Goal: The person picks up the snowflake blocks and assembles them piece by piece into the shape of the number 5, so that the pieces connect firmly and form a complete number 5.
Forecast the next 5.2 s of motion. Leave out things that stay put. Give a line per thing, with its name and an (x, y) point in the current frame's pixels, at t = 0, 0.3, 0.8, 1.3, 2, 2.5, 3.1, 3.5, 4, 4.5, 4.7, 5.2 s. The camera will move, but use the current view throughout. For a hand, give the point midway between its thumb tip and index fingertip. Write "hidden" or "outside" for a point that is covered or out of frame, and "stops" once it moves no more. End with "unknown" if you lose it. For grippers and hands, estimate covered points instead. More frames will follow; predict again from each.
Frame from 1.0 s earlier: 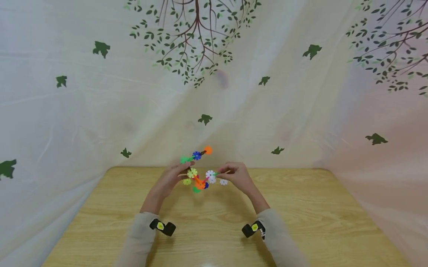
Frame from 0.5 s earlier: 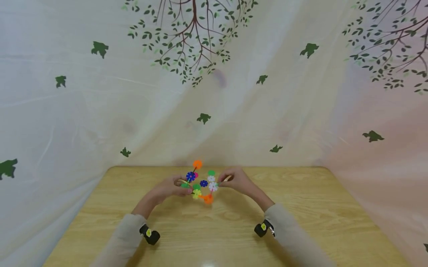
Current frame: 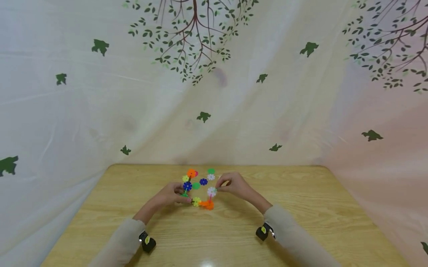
left hand: (189, 197) (188, 195) (199, 180) (212, 190) (210, 185) (211, 183) (210, 183) (210, 182) stops
right hand: (217, 189) (216, 190) (215, 189) (216, 188) (225, 173) (223, 178) (224, 180) (224, 176) (221, 171) stops

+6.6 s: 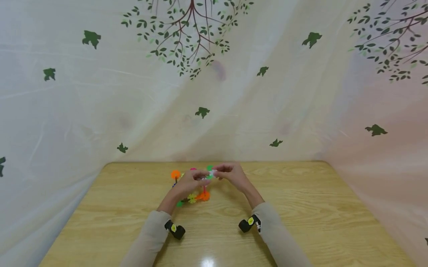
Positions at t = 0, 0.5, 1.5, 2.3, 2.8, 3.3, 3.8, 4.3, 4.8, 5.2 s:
multicolored snowflake block chain: (196, 197) (193, 198) (190, 199) (190, 199) (189, 199) (190, 199) (192, 202) (191, 203) stops
white snowflake block: (213, 174) (210, 173) (206, 174) (206, 174) (206, 174) (206, 174) (206, 175) stops

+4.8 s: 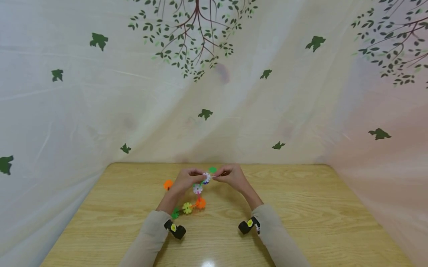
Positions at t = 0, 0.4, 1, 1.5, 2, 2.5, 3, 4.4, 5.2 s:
multicolored snowflake block chain: (191, 205) (191, 206) (186, 204) (182, 203) (183, 202) (182, 201) (184, 201) stops
white snowflake block: (206, 177) (206, 177) (199, 175) (196, 174) (197, 175) (197, 174) (199, 174) stops
white snowflake block: (212, 176) (211, 176) (206, 174) (202, 174) (203, 175) (204, 175) (206, 175) stops
blue snowflake block: (206, 182) (206, 182) (206, 182) (206, 182) (207, 182) (213, 183) (218, 179) (214, 175) (214, 176)
left hand: (207, 176) (207, 176) (200, 173) (199, 173) (200, 173) (201, 173) (204, 174) (205, 173) (208, 175)

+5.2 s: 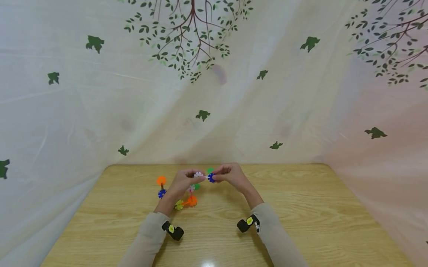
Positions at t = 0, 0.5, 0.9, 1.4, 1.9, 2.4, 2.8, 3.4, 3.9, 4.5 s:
multicolored snowflake block chain: (184, 202) (184, 203) (184, 203) (181, 204) (178, 202) (177, 202) (177, 203) (185, 206) (192, 208) (195, 210)
white snowflake block: (199, 175) (199, 176) (198, 175) (193, 174) (185, 171) hidden hidden hidden hidden hidden
blue snowflake block: (211, 177) (211, 178) (211, 176) (206, 173) (198, 169) (196, 169) (196, 169) (198, 169) stops
green snowflake block: (197, 187) (197, 187) (197, 187) (197, 187) (197, 187) (197, 187) (200, 189) (208, 174) stops
left hand: (206, 176) (206, 177) (207, 175) (204, 173) (195, 169) (193, 167) (194, 166) (197, 167) (201, 168) (202, 170)
right hand: (213, 176) (212, 176) (212, 173) (211, 174) (205, 185) (196, 187) (200, 189) (208, 174) (211, 169) (208, 171)

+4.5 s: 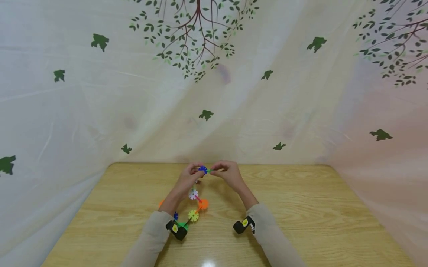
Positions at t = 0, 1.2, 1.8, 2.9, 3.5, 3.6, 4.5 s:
green snowflake block: (213, 170) (213, 170) (213, 170) (214, 174) stops
right hand: (211, 171) (209, 173) (217, 174) stops

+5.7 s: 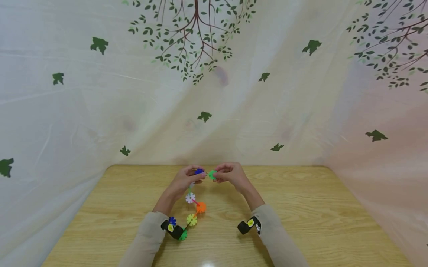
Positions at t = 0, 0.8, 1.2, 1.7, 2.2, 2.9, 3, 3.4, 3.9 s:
blue snowflake block: (199, 172) (199, 173) (196, 173) (190, 175) (185, 177) (184, 176) (184, 176) (186, 176) (190, 179)
green snowflake block: (212, 175) (211, 176) (208, 176) (199, 171) (196, 170) (195, 169) (195, 170) (197, 169) (201, 170)
pink snowflake block: hidden hidden hidden (194, 176) (194, 176) (195, 177) (197, 179) (206, 183) (212, 178)
left hand: (206, 172) (207, 173) (206, 173) (196, 168) (193, 168) (192, 166) (192, 166) (195, 167) (199, 168)
right hand: (214, 173) (213, 174) (211, 174) (206, 175) (200, 176) (198, 180) (198, 181) (206, 184) (211, 178)

